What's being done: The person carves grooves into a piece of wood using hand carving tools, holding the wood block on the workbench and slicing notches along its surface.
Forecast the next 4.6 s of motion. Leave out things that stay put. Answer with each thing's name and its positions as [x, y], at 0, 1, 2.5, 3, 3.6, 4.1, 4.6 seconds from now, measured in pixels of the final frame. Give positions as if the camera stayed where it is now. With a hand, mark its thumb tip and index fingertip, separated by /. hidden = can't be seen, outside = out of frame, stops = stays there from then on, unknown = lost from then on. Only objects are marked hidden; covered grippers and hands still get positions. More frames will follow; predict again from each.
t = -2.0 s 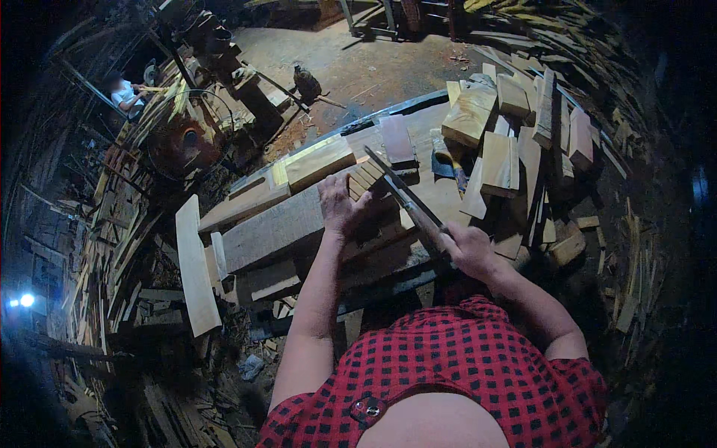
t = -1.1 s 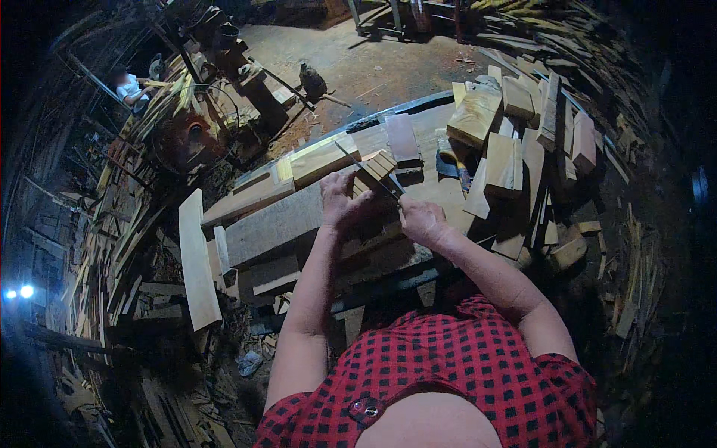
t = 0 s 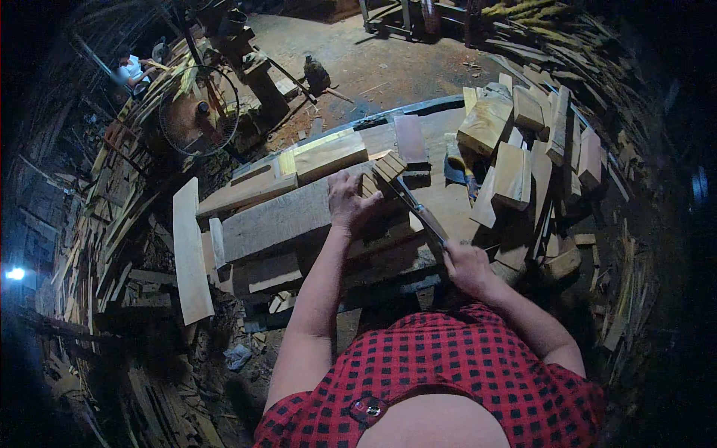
long flat metal file with wooden handle: [413, 209] [375, 167] [449, 188] [447, 195] stops
left hand: [379, 195]/[362, 176] [383, 193]/[363, 180] [380, 194]/[361, 178] [365, 190]/[347, 176] [375, 190]/[355, 171] stops
right hand: [442, 250]/[444, 242] [407, 205]/[408, 200] [446, 218]/[453, 204] [508, 307]/[499, 313] [493, 285]/[485, 286] [486, 284]/[479, 286] [484, 283]/[479, 285]

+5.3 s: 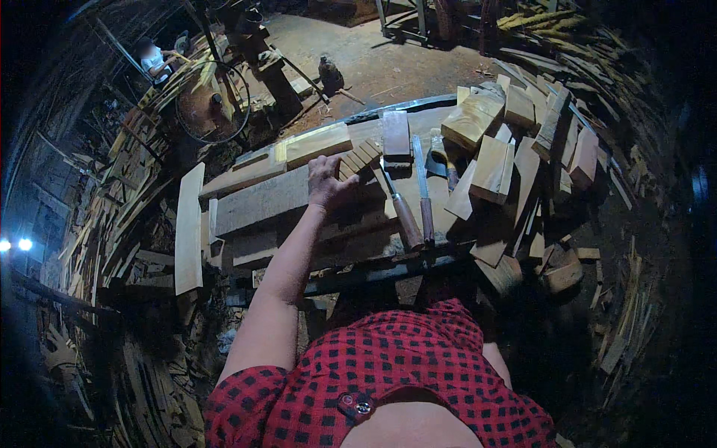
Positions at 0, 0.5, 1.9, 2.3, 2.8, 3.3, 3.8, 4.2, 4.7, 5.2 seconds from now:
long flat metal file with wooden handle: [422, 185] [422, 185] [424, 183] [425, 177] [430, 174] [419, 154] [357, 159] [356, 160] [380, 190] [376, 187]
right hand: [469, 283]/[467, 285] [465, 284]/[464, 287] [428, 225]/[434, 215] [428, 221]/[440, 210] [433, 212]/[441, 206] [425, 194]/[430, 195] [386, 199]/[395, 196] [383, 203]/[390, 199] [411, 235]/[417, 228] [405, 223]/[411, 218]

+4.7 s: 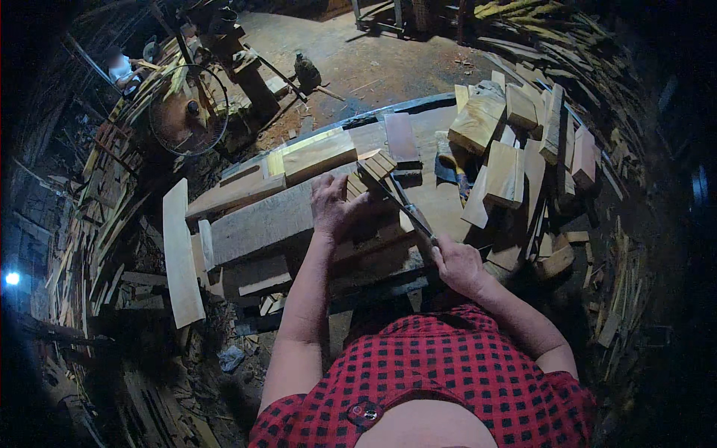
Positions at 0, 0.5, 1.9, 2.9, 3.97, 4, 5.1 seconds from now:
long flat metal file with wooden handle: [401, 205] [395, 201] [401, 203] [376, 179] [359, 159] [360, 161] [376, 178]
right hand: [433, 248]/[438, 240] [425, 235]/[429, 228] [429, 238]/[429, 229] [411, 223]/[414, 218] [393, 197]/[395, 189] [393, 196]/[394, 189] [409, 215]/[410, 211]

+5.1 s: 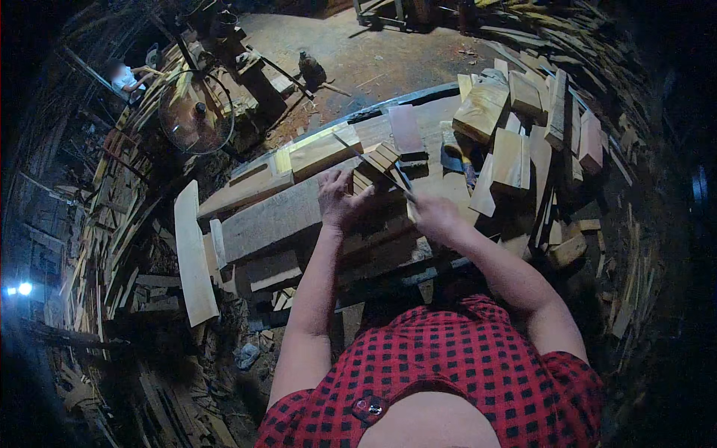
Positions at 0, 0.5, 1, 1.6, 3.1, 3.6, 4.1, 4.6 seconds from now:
long flat metal file with wooden handle: [379, 171] [431, 214] [424, 183] [424, 183] [437, 177] [368, 171] [367, 175] [389, 194]
right hand: [413, 206]/[414, 203] [467, 251]/[469, 246] [446, 231]/[443, 225] [445, 226]/[443, 230] [454, 220]/[452, 225] [405, 208]/[412, 205] [401, 210]/[407, 206] [424, 232]/[429, 226]

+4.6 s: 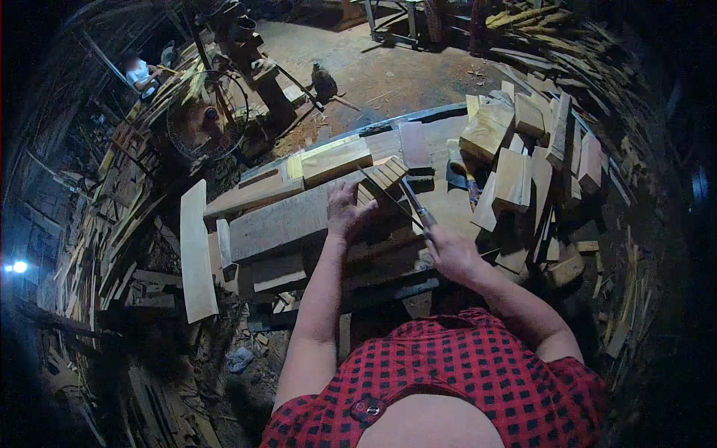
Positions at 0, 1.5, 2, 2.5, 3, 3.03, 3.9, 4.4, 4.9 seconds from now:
long flat metal file with wooden handle: [398, 205] [412, 216] [387, 192] [364, 169] [383, 186] [377, 180] [366, 173] [420, 198] [380, 191]
right hand: [429, 244]/[435, 238] [446, 255]/[445, 243] [423, 228]/[424, 223] [393, 201]/[398, 197] [420, 223]/[422, 217] [413, 214]/[415, 210] [399, 207]/[402, 202] [459, 251]/[461, 246] [414, 227]/[421, 222]

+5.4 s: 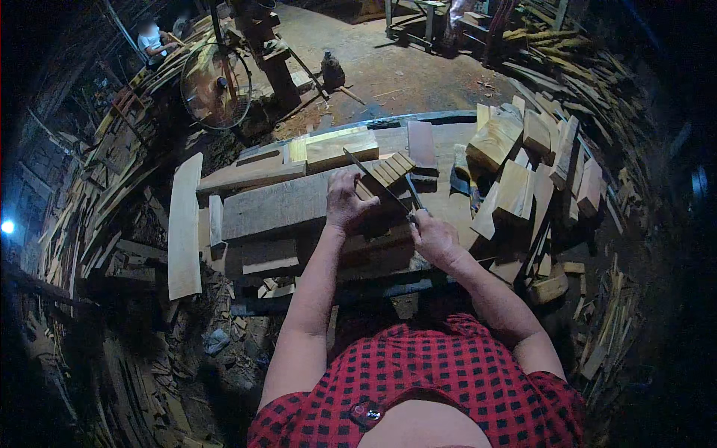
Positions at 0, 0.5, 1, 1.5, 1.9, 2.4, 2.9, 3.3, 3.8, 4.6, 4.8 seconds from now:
long flat metal file with wooden handle: [381, 186] [405, 212] [383, 188] [365, 167] [403, 209] [394, 202] [362, 168] [395, 200] [369, 177] [371, 181] [373, 184]
right hand: [412, 225]/[418, 222] [437, 255]/[442, 250] [418, 230]/[422, 225] [398, 205]/[401, 197] [434, 251]/[439, 244] [428, 244]/[433, 238] [397, 207]/[400, 201] [428, 241]/[430, 235] [404, 214]/[407, 210] [404, 219]/[409, 215] [406, 223]/[412, 218]

